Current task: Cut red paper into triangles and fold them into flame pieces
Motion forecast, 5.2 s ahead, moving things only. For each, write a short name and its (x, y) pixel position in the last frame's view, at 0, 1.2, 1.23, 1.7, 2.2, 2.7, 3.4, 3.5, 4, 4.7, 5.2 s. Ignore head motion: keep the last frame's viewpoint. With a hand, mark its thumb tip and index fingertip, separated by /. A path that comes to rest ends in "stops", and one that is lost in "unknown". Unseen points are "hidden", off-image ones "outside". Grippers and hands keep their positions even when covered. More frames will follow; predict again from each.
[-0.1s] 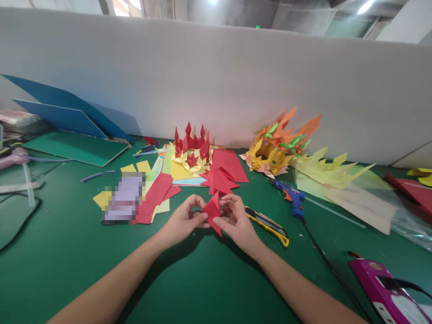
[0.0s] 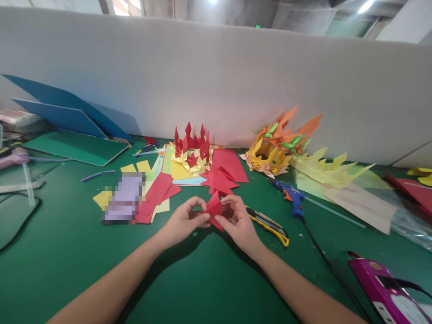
folded red paper triangle: (215, 210) (210, 229) (210, 229) (210, 228) (209, 228) (208, 227) (208, 225) (214, 221) (214, 219) (214, 215) (211, 214)
left hand: (215, 216)/(205, 212) (216, 218)/(210, 220) (216, 217)/(210, 219) (214, 213)/(209, 215) (214, 210)/(209, 210) (212, 208)/(208, 205) (212, 208)/(206, 208) (214, 212)/(208, 208) (213, 211)/(207, 212) (211, 208)/(207, 211) (210, 203)/(205, 208)
right hand: (215, 217)/(221, 204) (209, 221)/(214, 229) (209, 221)/(214, 229) (209, 220)/(212, 226) (209, 221)/(213, 228) (209, 221)/(211, 225) (210, 219)/(214, 222) (212, 216)/(217, 219) (212, 215)/(215, 217) (210, 219)/(206, 214) (205, 226)/(207, 232)

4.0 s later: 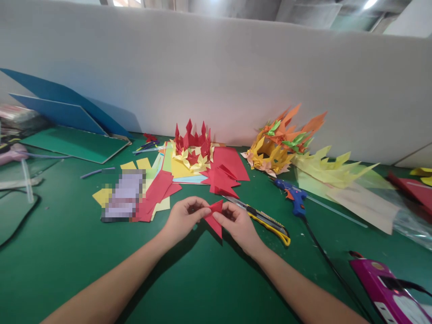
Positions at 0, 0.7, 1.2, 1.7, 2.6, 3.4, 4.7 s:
folded red paper triangle: (215, 218) (216, 214) (212, 213) (210, 212) (212, 212) (208, 219) (207, 223)
left hand: (214, 210)/(208, 210) (212, 206)/(208, 210) (212, 202)/(206, 207) (209, 200)/(202, 208) (213, 209)/(209, 207) (216, 208)/(212, 212) (218, 209)/(212, 215)
right hand: (213, 214)/(216, 216) (211, 217)/(206, 212) (206, 224)/(207, 230) (202, 232)/(210, 231) (220, 212)/(222, 207) (221, 214)/(216, 212) (217, 215)/(215, 218)

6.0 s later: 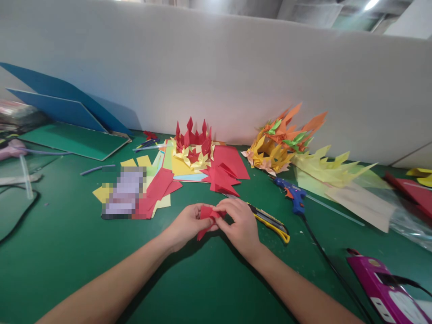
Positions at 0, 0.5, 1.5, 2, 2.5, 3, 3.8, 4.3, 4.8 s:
folded red paper triangle: (207, 217) (207, 217) (204, 220) (203, 219) (203, 219) (209, 220) (209, 218) (211, 218) (202, 204)
left hand: (219, 224)/(219, 215) (220, 223)/(220, 214) (216, 221)/(218, 210) (214, 222)/(217, 212) (217, 217)/(219, 214) (220, 219)/(216, 205) (215, 211)/(206, 215) (215, 213)/(207, 213) (206, 198)/(195, 196)
right hand: (217, 213)/(214, 214) (215, 213)/(213, 215) (218, 221)/(208, 220) (218, 224)/(207, 221) (219, 222)/(208, 221) (216, 211)/(218, 216) (219, 207)/(218, 215) (213, 215)/(219, 221) (207, 230)/(220, 213)

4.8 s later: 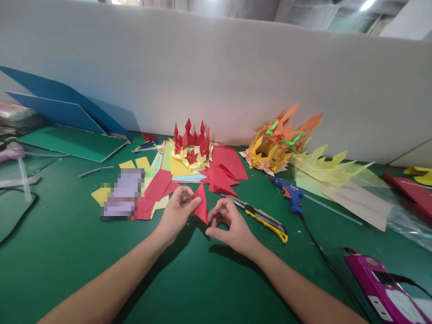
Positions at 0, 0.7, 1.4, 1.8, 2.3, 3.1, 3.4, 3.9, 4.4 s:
left hand: (204, 198)/(194, 197) (206, 202)/(204, 200) (207, 209)/(207, 201) (209, 213)/(212, 204) stops
right hand: (205, 231)/(218, 213) (215, 214)/(215, 215) (214, 215)/(211, 217) (212, 215)/(212, 219) (213, 213)/(214, 217) (214, 213)/(217, 212) (217, 209)/(217, 212) stops

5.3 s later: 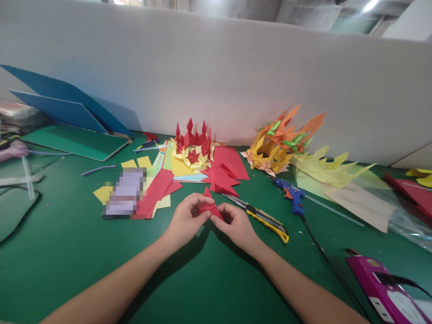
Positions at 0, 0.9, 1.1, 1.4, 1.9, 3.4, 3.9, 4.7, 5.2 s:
folded red paper triangle: (209, 207) (213, 217) (209, 210) (208, 209) (210, 210) (208, 217) (208, 221) (211, 224) (211, 224)
left hand: (210, 212)/(212, 204) (216, 219)/(215, 207) (215, 216)/(213, 205) (216, 216)/(211, 205) (214, 216)/(205, 202) (216, 210)/(211, 209) (218, 212)/(216, 213) (217, 210)/(217, 214) (218, 215)/(218, 212)
right hand: (210, 217)/(214, 219) (217, 210)/(222, 223) (213, 213)/(220, 225) (210, 215)/(216, 226) (214, 216)/(217, 219) (221, 207)/(219, 204) (223, 211)/(219, 212) (222, 214)/(216, 215) (221, 214)/(213, 216)

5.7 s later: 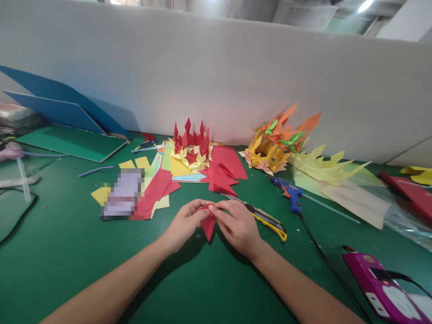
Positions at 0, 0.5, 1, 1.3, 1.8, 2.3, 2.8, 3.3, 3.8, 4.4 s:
folded red paper triangle: (209, 222) (208, 216) (210, 225) (209, 226) (212, 220) (211, 218) (210, 221) (207, 211) (203, 204) (202, 207)
left hand: (214, 210)/(214, 207) (210, 209)/(212, 204) (214, 211)/(212, 211) (214, 209)/(211, 214) (217, 215)/(211, 208) (214, 210)/(206, 209) (214, 215)/(205, 214) (211, 206)/(196, 204) (204, 197)/(192, 199) (203, 201)/(204, 200)
right hand: (219, 215)/(206, 208) (222, 208)/(217, 202) (216, 212)/(219, 218) (216, 213)/(219, 221) (220, 208)/(221, 214) (216, 210)/(218, 213) (215, 214)/(219, 222) (210, 229)/(221, 221) (208, 224)/(211, 224) (204, 224)/(204, 223)

